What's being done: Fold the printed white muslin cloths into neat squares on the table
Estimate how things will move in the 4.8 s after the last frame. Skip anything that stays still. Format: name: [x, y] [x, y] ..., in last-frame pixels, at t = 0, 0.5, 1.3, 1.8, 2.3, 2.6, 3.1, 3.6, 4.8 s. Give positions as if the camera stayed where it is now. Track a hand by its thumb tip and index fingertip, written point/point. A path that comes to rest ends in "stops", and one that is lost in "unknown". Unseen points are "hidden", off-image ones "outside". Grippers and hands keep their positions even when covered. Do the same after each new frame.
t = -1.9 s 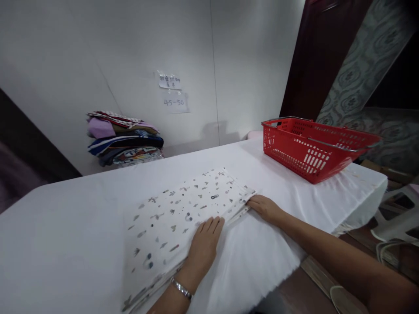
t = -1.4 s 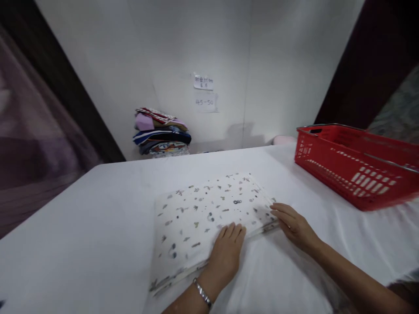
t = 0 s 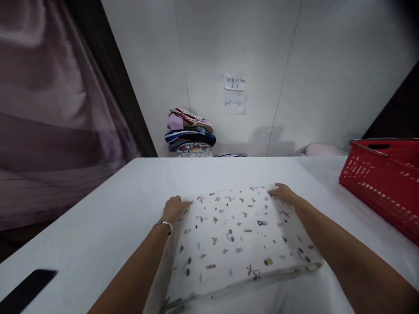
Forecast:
printed white muslin cloth: [234, 234] [241, 219] [241, 217] [242, 214] [246, 223] [247, 222] [245, 222] stops
left hand: [190, 202]/[183, 205] [199, 183]/[195, 184] [223, 195]/[218, 185] [177, 237]/[179, 229] [172, 266]/[173, 268] [178, 264]/[177, 265] [175, 262]/[176, 262] [181, 260]/[180, 262] [182, 255]/[178, 261]
right hand: [269, 191]/[273, 185] [277, 184]/[281, 180] [247, 194]/[246, 185] [269, 219]/[267, 209] [206, 259]/[200, 255] [190, 260]/[189, 255] [188, 251]/[185, 252] [190, 251]/[187, 252] [189, 247]/[190, 249]

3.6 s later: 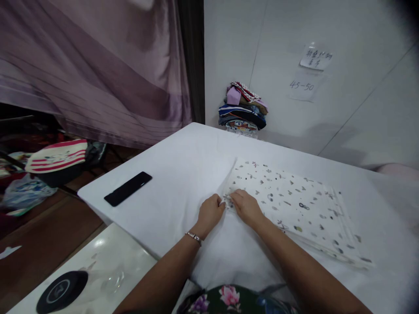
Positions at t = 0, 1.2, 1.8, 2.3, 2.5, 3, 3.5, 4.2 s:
printed white muslin cloth: [287, 201] [287, 200] [285, 199] [278, 195] [275, 195] [273, 195] [277, 197] [278, 197]
left hand: [223, 203]/[221, 204] [225, 200]/[222, 202] [225, 199]/[220, 194] [221, 197]/[217, 192] [219, 194]/[214, 189] [217, 194]/[214, 188] [221, 193]/[216, 188] [221, 193]/[217, 188]
right hand: [232, 200]/[228, 200] [234, 196]/[233, 199] [228, 201]/[228, 203] [242, 214]/[238, 204] [300, 233]/[294, 223] [350, 243]/[350, 238] [338, 239]/[342, 243] [349, 240]/[347, 236]

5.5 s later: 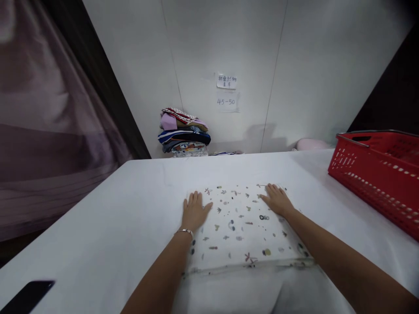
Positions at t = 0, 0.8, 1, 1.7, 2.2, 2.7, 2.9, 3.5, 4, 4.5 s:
printed white muslin cloth: [241, 223] [241, 226] [239, 224] [243, 222] [241, 223] [241, 221] [246, 223] [268, 215] [269, 219] [274, 217]
left hand: [210, 204]/[200, 194] [213, 198]/[204, 190] [213, 198]/[203, 190] [208, 198]/[202, 189] [187, 232]/[178, 222] unknown
right hand: [262, 196]/[266, 187] [224, 199]/[226, 187] [230, 197]/[232, 186] [269, 199]/[271, 190] [299, 238]/[295, 219] [236, 238]/[234, 219] [238, 233]/[235, 218] [292, 208]/[279, 223] [283, 211]/[276, 203] [295, 214]/[288, 203]

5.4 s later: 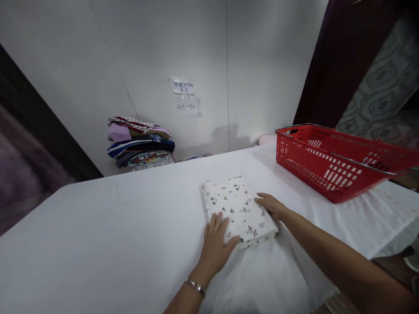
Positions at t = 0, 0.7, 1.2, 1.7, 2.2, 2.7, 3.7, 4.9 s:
printed white muslin cloth: [236, 209] [235, 206] [228, 210] [219, 209] [212, 221] [216, 222] [216, 228] [214, 226]
left hand: [236, 238]/[228, 219] [234, 246]/[234, 225] [197, 231]/[207, 221] [195, 217]/[183, 210] [181, 211]/[176, 200] [187, 246]/[178, 235] [187, 272]/[192, 270] [187, 268]/[192, 265]
right hand: [254, 198]/[253, 194] [262, 212]/[260, 197] [252, 235]/[254, 211] [249, 186]/[248, 182] [247, 222]/[249, 204] [249, 219]/[251, 204] [234, 240]/[230, 240] [255, 231]/[247, 225]

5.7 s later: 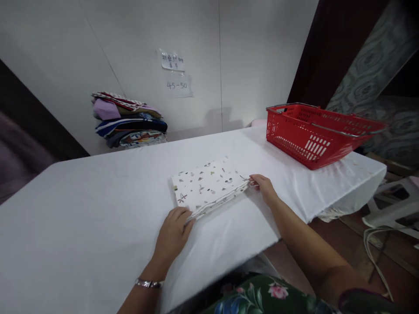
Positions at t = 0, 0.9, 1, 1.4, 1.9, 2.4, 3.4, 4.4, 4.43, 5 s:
printed white muslin cloth: [208, 185] [207, 187] [207, 186] [215, 186] [215, 187] [218, 186] [217, 185] [213, 186] [213, 186] [210, 186]
left hand: [193, 221]/[194, 214] [188, 224]/[191, 214] [186, 225]/[190, 214] [198, 224]/[204, 217] [202, 225]/[202, 211] [179, 189]/[174, 179] [179, 188]/[182, 177] [171, 185]/[177, 179] [171, 185]/[177, 179] [177, 213]/[180, 216]
right hand: [252, 176]/[249, 179] [240, 184]/[248, 186] [239, 183]/[246, 185] [248, 180]/[250, 178] [217, 214]/[210, 198] [208, 225]/[196, 211] [214, 219]/[198, 213] [208, 217]/[191, 215] [208, 217]/[191, 215] [203, 223]/[191, 213]

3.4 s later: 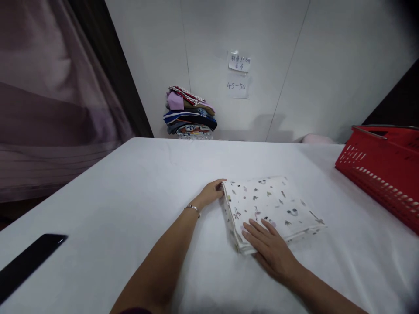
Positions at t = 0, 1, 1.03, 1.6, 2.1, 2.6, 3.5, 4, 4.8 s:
left hand: [223, 193]/[228, 181] [215, 186]/[221, 181] [215, 186]/[221, 181] [221, 224]/[222, 228] [230, 241]/[229, 248] [232, 239]/[230, 250] [233, 241]/[231, 250] [232, 243]/[231, 251] [234, 245]/[234, 252]
right hand: [258, 248]/[243, 234] [251, 242]/[233, 232] [251, 242]/[233, 232] [247, 250]/[236, 231] [238, 248]/[232, 234] [244, 236]/[238, 239] [243, 239]/[241, 243] [237, 246]/[234, 239] [243, 242]/[239, 240]

